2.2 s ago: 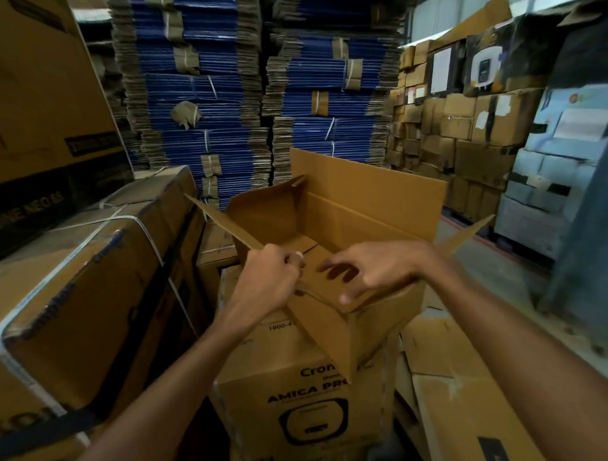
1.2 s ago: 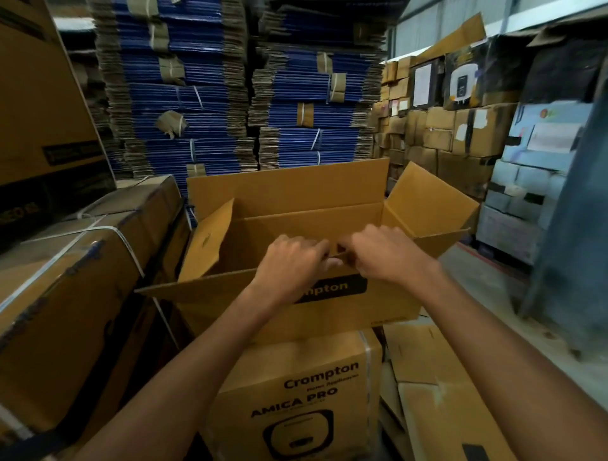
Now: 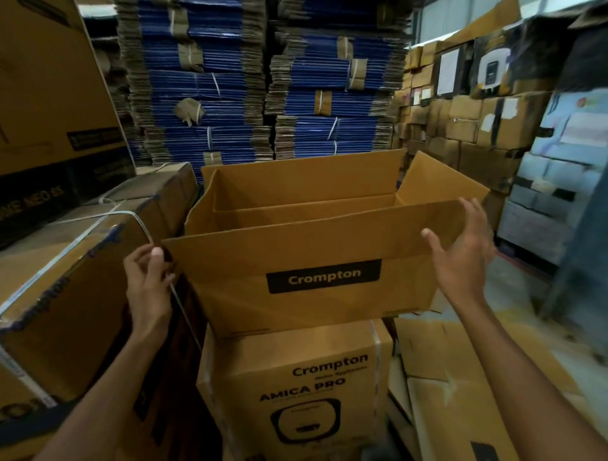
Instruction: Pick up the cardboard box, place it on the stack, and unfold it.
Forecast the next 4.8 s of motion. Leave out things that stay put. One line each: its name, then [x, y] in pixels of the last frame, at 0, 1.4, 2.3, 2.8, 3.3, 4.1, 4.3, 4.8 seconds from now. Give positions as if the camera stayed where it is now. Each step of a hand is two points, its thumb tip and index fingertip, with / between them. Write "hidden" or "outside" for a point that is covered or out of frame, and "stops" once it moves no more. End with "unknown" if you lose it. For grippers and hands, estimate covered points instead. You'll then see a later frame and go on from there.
brown Crompton ceiling fan cardboard box: [313, 252] [303, 264] [296, 222] [302, 222] [298, 195] [293, 195] [295, 192] [309, 191]
left hand: [159, 249]/[153, 243] [197, 282]/[166, 271] [203, 254]/[170, 210] [247, 229]/[190, 206] [201, 204]/[177, 176] [175, 214]/[161, 186] [178, 213]/[166, 188] [185, 211]/[173, 185]
right hand: [424, 231]/[461, 200] [416, 232]/[422, 231] [332, 225]/[333, 216] [292, 289]/[271, 274] [298, 273]/[278, 253] [368, 239]/[382, 236] [412, 199]/[428, 199] [317, 249]/[326, 235]

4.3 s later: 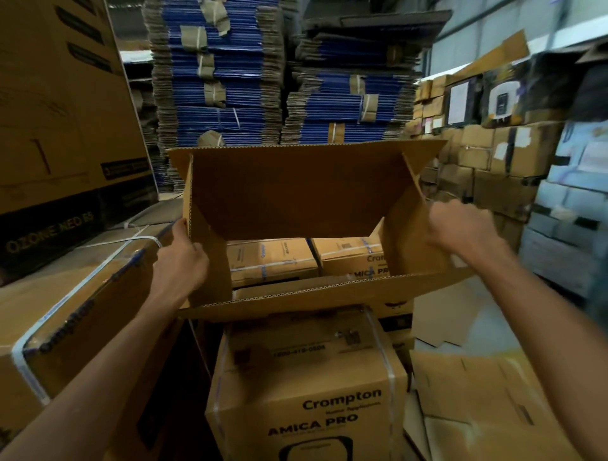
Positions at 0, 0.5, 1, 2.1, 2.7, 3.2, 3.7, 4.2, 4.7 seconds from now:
brown Crompton ceiling fan cardboard box: [309, 223] [323, 223] [341, 202] [314, 240] [324, 317] [352, 326] [512, 372] outside outside
left hand: [199, 241]/[189, 218] [206, 240]/[196, 216] [232, 246]/[241, 217] [294, 247]/[295, 256] [267, 356]/[262, 350] [295, 365]/[286, 354] [426, 404]/[412, 386] outside outside
right hand: [424, 231]/[440, 231] [330, 281]/[339, 266] [334, 227]/[336, 229] [264, 349]/[260, 361] [376, 340]/[374, 337] [416, 357]/[407, 352] outside/[596, 428] outside outside

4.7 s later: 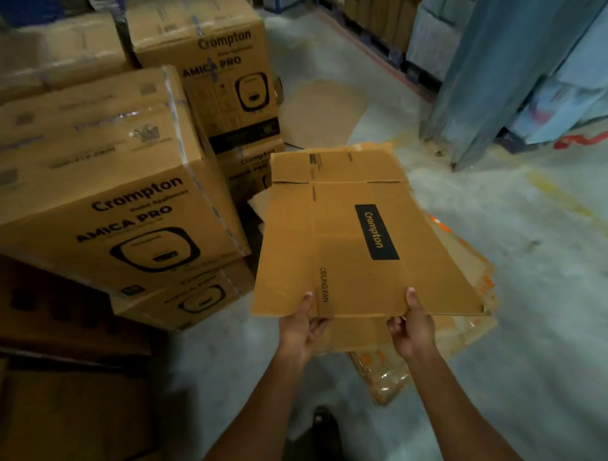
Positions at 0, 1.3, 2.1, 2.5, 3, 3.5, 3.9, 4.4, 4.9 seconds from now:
brown Crompton ceiling fan cardboard box: [356, 238] [357, 205] stops
brown Crompton cardboard box with tape-torn flaps: [71, 413] [71, 413] [71, 413] outside outside hidden hidden outside outside
left hand: [313, 295]/[306, 296] [171, 340]/[177, 335] outside outside outside unknown
right hand: [406, 290]/[404, 302] [245, 307]/[242, 302] outside outside outside outside outside [264, 202]/[321, 186] [95, 105]/[153, 100]

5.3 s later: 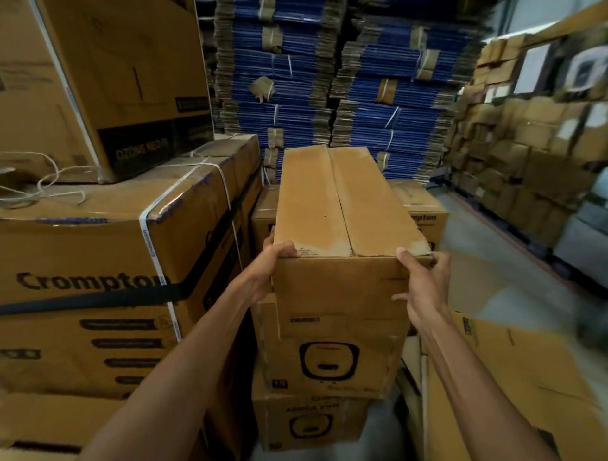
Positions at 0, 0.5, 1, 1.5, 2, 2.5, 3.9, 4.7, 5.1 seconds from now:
brown Crompton cardboard box with tape-torn flaps: [342, 233] [348, 241] [346, 239] [400, 201] [351, 227] [337, 228] [338, 237] [347, 235] [337, 232]
left hand: [300, 252]/[290, 240] [332, 233]/[323, 194] [366, 261]/[363, 218] [365, 188]/[345, 162] [357, 268]/[327, 267] [337, 247]/[341, 251] [347, 206]/[335, 207] [393, 208]/[380, 153] unknown
right hand: [400, 247]/[419, 254] [375, 331]/[378, 326] [343, 308]/[359, 329] [412, 232]/[457, 217] [357, 219]/[351, 169] [348, 253]/[333, 214] [343, 205]/[346, 198] [396, 158]/[370, 157] [386, 216]/[377, 213]

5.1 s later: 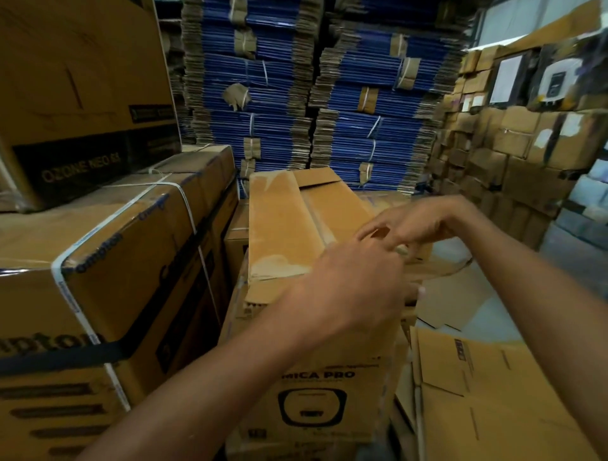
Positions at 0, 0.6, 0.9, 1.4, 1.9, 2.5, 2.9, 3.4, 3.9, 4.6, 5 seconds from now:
brown Crompton cardboard box with tape-torn flaps: [318, 257] [326, 263] [314, 263] [332, 261] [345, 266] [367, 271] [367, 269] [372, 273] [359, 277] [351, 283] [354, 269]
right hand: [373, 252]/[362, 246] [343, 298]/[350, 263] [353, 294]/[356, 267] [344, 269]/[346, 245] [435, 292]/[439, 278] [349, 287]/[357, 265] [348, 289]/[357, 269] [343, 262]/[357, 277] [341, 224]/[352, 197] [355, 212]/[361, 190] [350, 231]/[352, 215]

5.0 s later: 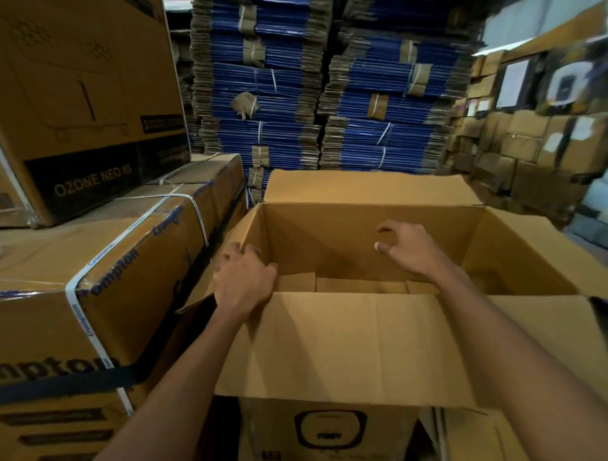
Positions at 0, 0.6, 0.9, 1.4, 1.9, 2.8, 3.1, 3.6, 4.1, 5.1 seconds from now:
brown Crompton cardboard box with tape-torn flaps: [380, 285] [388, 281] [377, 285] [379, 274] [372, 251] [381, 294] [371, 296] [360, 301] [360, 282] [363, 275]
left hand: [273, 263]/[257, 252] [229, 325]/[241, 319] [258, 347]/[260, 334] [285, 339]/[252, 322] [262, 250]/[227, 252] [285, 248]/[243, 235] [274, 239]/[215, 215] [270, 259]/[235, 234] [218, 150]/[173, 126] [251, 245]/[241, 186]
right hand: [374, 245]/[375, 228] [544, 340]/[554, 312] [578, 372]/[556, 352] [494, 345]/[525, 327] [517, 257]/[533, 244] [503, 278]/[534, 265] [490, 253]/[511, 227] [408, 309]/[398, 309] [412, 331]/[409, 329] [397, 307]/[396, 295]

